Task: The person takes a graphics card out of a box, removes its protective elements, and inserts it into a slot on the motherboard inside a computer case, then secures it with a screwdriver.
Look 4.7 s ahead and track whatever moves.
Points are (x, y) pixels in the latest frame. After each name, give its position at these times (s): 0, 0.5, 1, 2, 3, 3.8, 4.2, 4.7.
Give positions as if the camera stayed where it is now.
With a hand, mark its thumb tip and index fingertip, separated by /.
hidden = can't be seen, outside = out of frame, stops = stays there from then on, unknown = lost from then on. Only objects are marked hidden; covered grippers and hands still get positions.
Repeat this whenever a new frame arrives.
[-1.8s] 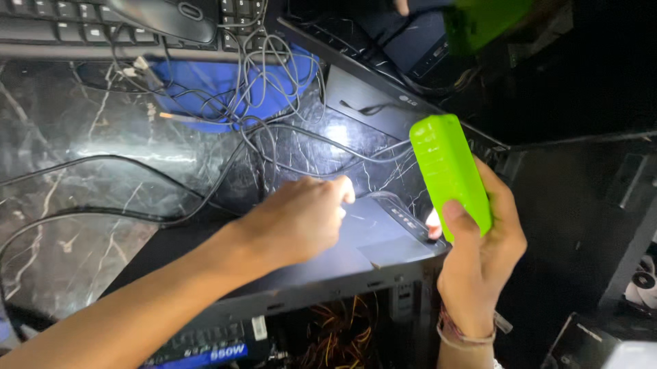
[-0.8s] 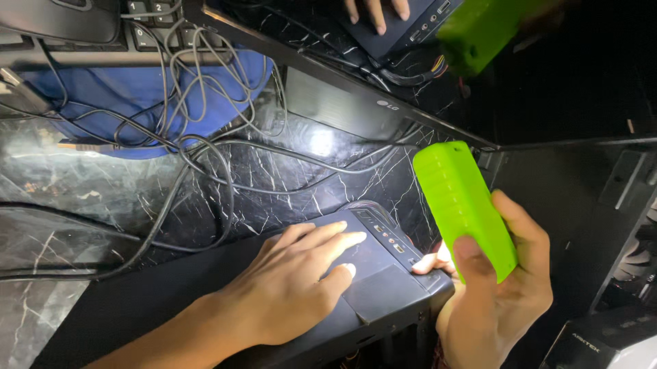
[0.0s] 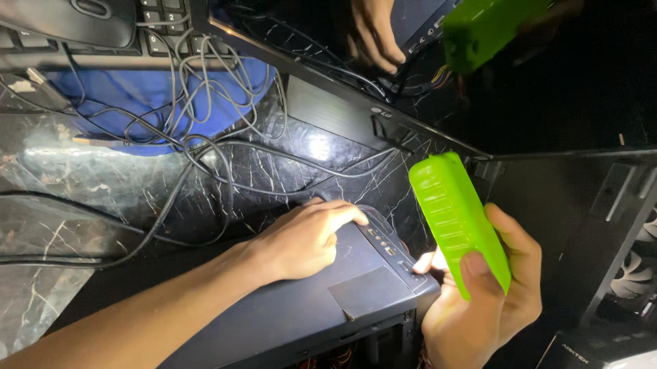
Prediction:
green flashlight: (459, 223) (464, 227) (467, 230) (464, 229) outside outside outside outside
left hand: (323, 233)/(364, 224) (340, 243)/(395, 258) (341, 249)/(398, 266) (343, 251)/(399, 268) outside outside outside outside
right hand: (466, 262)/(486, 212) (474, 271)/(501, 217) (478, 276)/(499, 218) (475, 277)/(496, 221) outside outside outside outside

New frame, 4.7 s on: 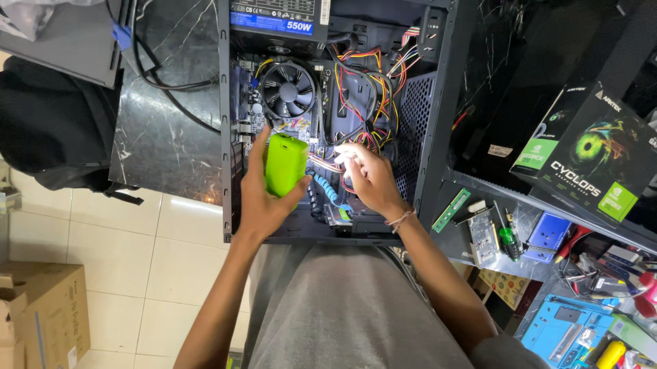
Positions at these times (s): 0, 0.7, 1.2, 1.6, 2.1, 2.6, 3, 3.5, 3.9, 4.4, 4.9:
green flashlight: (285, 165) (334, 188) (392, 185) (465, 204) (525, 228) (510, 229) (500, 217) (458, 199) (464, 198) stops
black and green Cyclops outer box: (598, 154) (598, 154) (598, 154) (598, 154) (598, 154) (598, 154) (598, 154) (598, 154) (598, 154) (598, 154) (587, 162)
left hand: (305, 179)/(262, 126) (345, 194)/(324, 158) (403, 189)/(381, 150) (480, 206)/(472, 172) (525, 233)/(522, 195) (523, 233)/(516, 203) (500, 233)/(515, 192) (437, 190)/(458, 183) (440, 190)/(464, 180) (525, 167)/(531, 163) (565, 158)/(537, 121)
right hand: (349, 162)/(339, 151) (341, 187)/(339, 146) (401, 177)/(407, 138) (480, 194)/(485, 162) (544, 220)/(558, 186) (525, 225)/(532, 197) (501, 220)/(524, 192) (452, 206)/(467, 190) (455, 212)/(479, 189) (570, 239)/(569, 239) (646, 217)/outside

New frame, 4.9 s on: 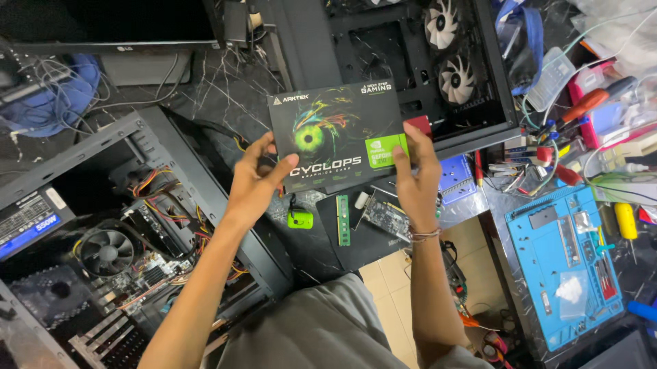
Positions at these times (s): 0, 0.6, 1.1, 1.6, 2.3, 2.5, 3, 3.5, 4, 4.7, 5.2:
black and green Cyclops outer box: (339, 135) (225, 186) (191, 225) (197, 241) (189, 239) (187, 240) (181, 230) (202, 224) (150, 253) (152, 250) (156, 301)
left hand: (295, 158)/(272, 139) (93, 239)/(135, 184) (119, 249)/(140, 230) (122, 241)/(157, 232) (118, 247)/(165, 234) (122, 248)/(166, 236) (111, 252)/(135, 237) outside/(108, 282) (176, 296)/(142, 269) (174, 292)/(166, 269) (201, 352)/(139, 262)
right hand: (401, 148)/(408, 123) (306, 196)/(298, 139) (249, 251)/(261, 196) (246, 260)/(238, 216) (222, 263)/(211, 201) (220, 264)/(200, 204) (209, 244)/(224, 172) (223, 198)/(216, 172) (212, 249)/(212, 175) (221, 241)/(209, 190) (227, 280)/(184, 218)

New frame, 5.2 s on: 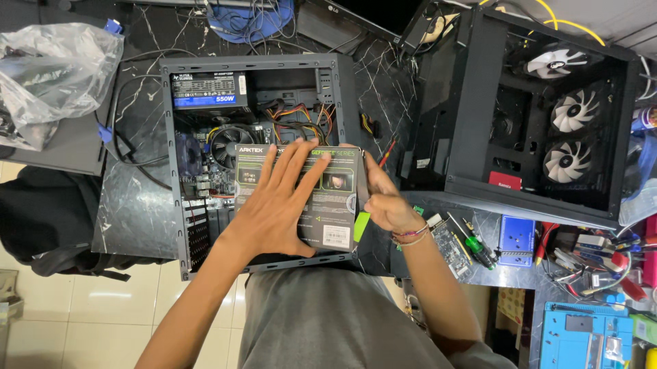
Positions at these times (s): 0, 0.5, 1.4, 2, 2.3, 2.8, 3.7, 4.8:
black and green Cyclops outer box: (298, 197) (293, 200) (294, 171) (186, 169) (133, 180) outside outside outside
plain black inner box: hidden hidden hidden hidden (213, 206) (56, 233) (83, 230) (8, 160)
left hand: (309, 256)/(330, 155) (307, 253)/(327, 161) (310, 219)/(349, 159) (259, 187)/(198, 160) (120, 216)/(119, 199) outside outside outside
right hand: (363, 210)/(347, 147) (359, 205)/(339, 158) (358, 190)/(364, 168) (273, 185)/(274, 150) (222, 206)/(203, 182) (38, 222)/(48, 230) (89, 199)/(122, 167) (43, 166)/(57, 147)

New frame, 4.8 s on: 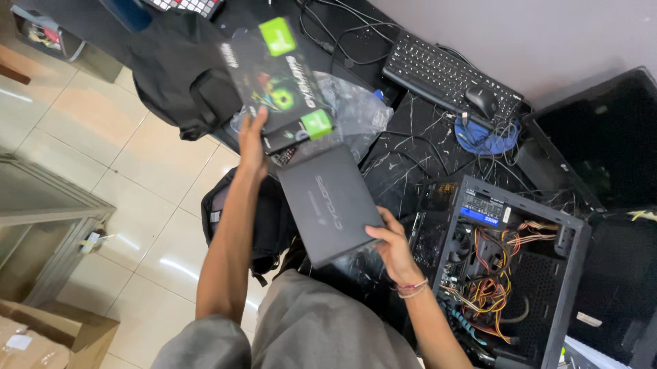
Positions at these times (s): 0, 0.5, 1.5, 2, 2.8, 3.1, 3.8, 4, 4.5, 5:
black and green Cyclops outer box: (275, 84) (292, 117) (299, 92) (299, 92) (299, 92) (299, 92) (331, 54) (332, 55) (334, 43) (334, 43)
plain black inner box: (330, 205) (354, 183) (341, 154) (349, 150) (351, 141) (348, 134) (344, 102) (344, 119) (342, 132) (326, 121)
left hand: (266, 105)/(254, 106) (274, 124)/(260, 112) (303, 126)/(296, 122) (321, 146)/(321, 138) (314, 131)/(316, 125) (308, 117)/(313, 118) (284, 75)/(266, 71) (306, 78)/(283, 75) (351, 181)/(344, 128) (284, 110)/(280, 93)
right hand: (366, 228)/(367, 209) (389, 210)/(387, 194) (368, 192)/(369, 179) (365, 203)/(373, 177) (389, 190)/(376, 168) (368, 167)/(371, 143) (351, 140)/(366, 117) (351, 151)/(374, 128) (345, 160)/(367, 144) (330, 167)/(346, 146)

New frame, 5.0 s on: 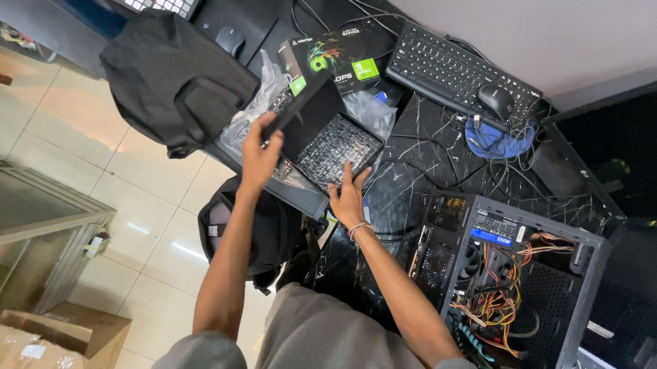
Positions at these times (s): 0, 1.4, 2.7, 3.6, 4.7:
plain black inner box: (323, 138) (310, 141) (299, 126) (300, 125) (291, 135)
bubble wrap bag: (337, 154) (337, 154) (326, 146) (330, 143) (327, 154)
left hand: (277, 131)/(271, 112) (305, 180)/(290, 176) (304, 148)/(297, 125) (314, 146)/(303, 128) (315, 178)/(318, 170)
right hand: (329, 186)/(346, 162) (341, 151)/(350, 137) (345, 141)/(344, 140) (356, 133)/(350, 136) (329, 146)/(334, 141)

